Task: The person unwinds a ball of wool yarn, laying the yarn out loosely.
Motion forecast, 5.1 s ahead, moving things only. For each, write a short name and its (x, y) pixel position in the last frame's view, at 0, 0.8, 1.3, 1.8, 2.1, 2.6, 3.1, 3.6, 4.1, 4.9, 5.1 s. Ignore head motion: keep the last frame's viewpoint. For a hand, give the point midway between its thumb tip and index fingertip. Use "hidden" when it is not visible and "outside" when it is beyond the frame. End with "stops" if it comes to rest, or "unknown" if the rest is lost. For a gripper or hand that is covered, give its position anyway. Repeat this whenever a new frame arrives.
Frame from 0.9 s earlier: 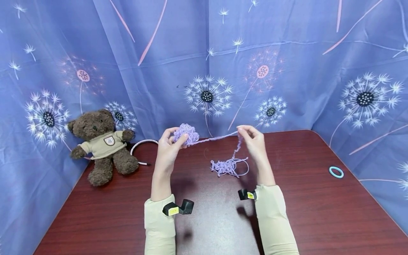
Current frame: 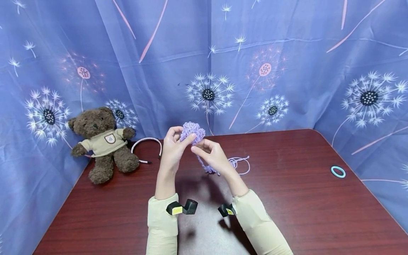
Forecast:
purple yarn ball: (193, 133) (177, 132) (174, 132) (179, 132) (187, 133) (192, 135) (196, 136) (194, 135) (182, 134) (188, 134) (190, 135)
left hand: (192, 133) (176, 130) (173, 130) (179, 130) (188, 131) (193, 132) (197, 133) (195, 132) (183, 131) (189, 131) (191, 132)
right hand: (195, 149) (232, 129) (261, 124) (258, 124) (245, 126) (225, 131) (205, 139) (213, 137) (243, 127) (228, 129) (207, 139)

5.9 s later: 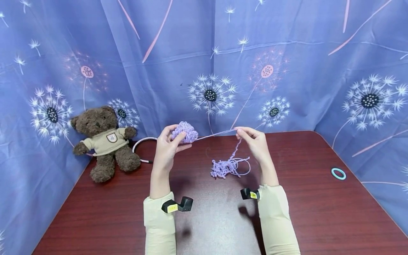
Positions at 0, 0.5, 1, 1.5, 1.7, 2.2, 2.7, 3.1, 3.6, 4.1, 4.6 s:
purple yarn ball: (185, 132) (183, 132) (187, 136) (183, 137) (180, 136) (177, 134) (181, 133) (187, 133) (191, 135) (185, 134) (169, 134)
left hand: (185, 130) (184, 130) (187, 132) (184, 133) (181, 131) (176, 129) (182, 130) (189, 131) (193, 131) (187, 131) (172, 130)
right hand: (239, 129) (251, 125) (257, 123) (261, 123) (263, 122) (270, 123) (250, 125) (219, 134) (204, 140) (217, 135) (254, 125)

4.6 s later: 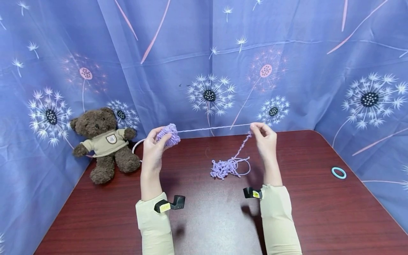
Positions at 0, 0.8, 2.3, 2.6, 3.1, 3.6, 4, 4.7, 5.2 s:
purple yarn ball: (168, 135) (162, 135) (187, 135) (185, 135) (186, 136) (175, 134) (171, 134) (172, 134) (183, 134)
left hand: (171, 131) (164, 130) (189, 130) (189, 130) (186, 131) (175, 130) (171, 130) (172, 130) (183, 131)
right hand: (253, 125) (282, 127) (201, 143) (210, 137) (227, 130) (249, 125) (269, 123) (267, 125) (239, 127)

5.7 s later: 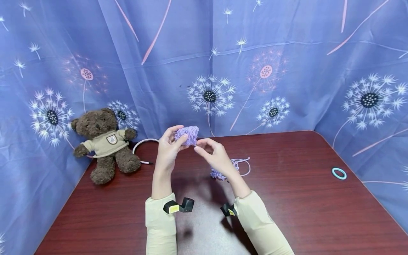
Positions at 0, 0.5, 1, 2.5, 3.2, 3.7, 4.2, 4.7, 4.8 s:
purple yarn ball: (187, 135) (185, 135) (179, 134) (165, 134) (192, 136) (188, 135) (179, 135) (181, 138) (181, 138)
left hand: (187, 132) (185, 131) (178, 131) (164, 130) (192, 132) (187, 131) (178, 131) stops
right hand: (198, 146) (197, 151) (217, 137) (285, 128) (210, 137) (203, 142) (224, 132) (243, 126) (246, 125)

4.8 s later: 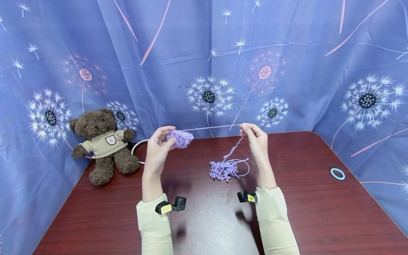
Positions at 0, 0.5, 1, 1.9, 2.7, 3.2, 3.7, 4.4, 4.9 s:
purple yarn ball: (180, 139) (174, 137) (166, 135) (170, 140) (179, 139) (191, 140) (202, 136) (196, 138) (188, 137)
left hand: (178, 134) (169, 133) (160, 133) (165, 136) (174, 134) (187, 135) (197, 134) (199, 135) (191, 135)
right hand: (245, 126) (254, 125) (255, 125) (274, 124) (244, 130) (206, 143) (205, 146) (208, 143) (219, 136)

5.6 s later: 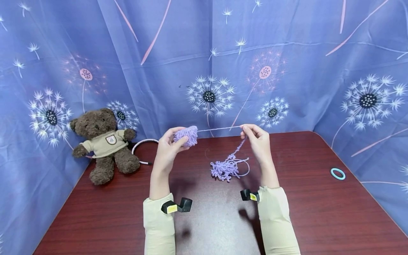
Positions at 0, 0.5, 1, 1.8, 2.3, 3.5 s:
purple yarn ball: (187, 136) (172, 132) (169, 131) (167, 131) (181, 132) (176, 133)
left hand: (189, 134) (172, 132) (168, 132) (170, 130) (184, 131) (181, 132)
right hand: (244, 127) (247, 126) (254, 124) (269, 123) (231, 130) (245, 126)

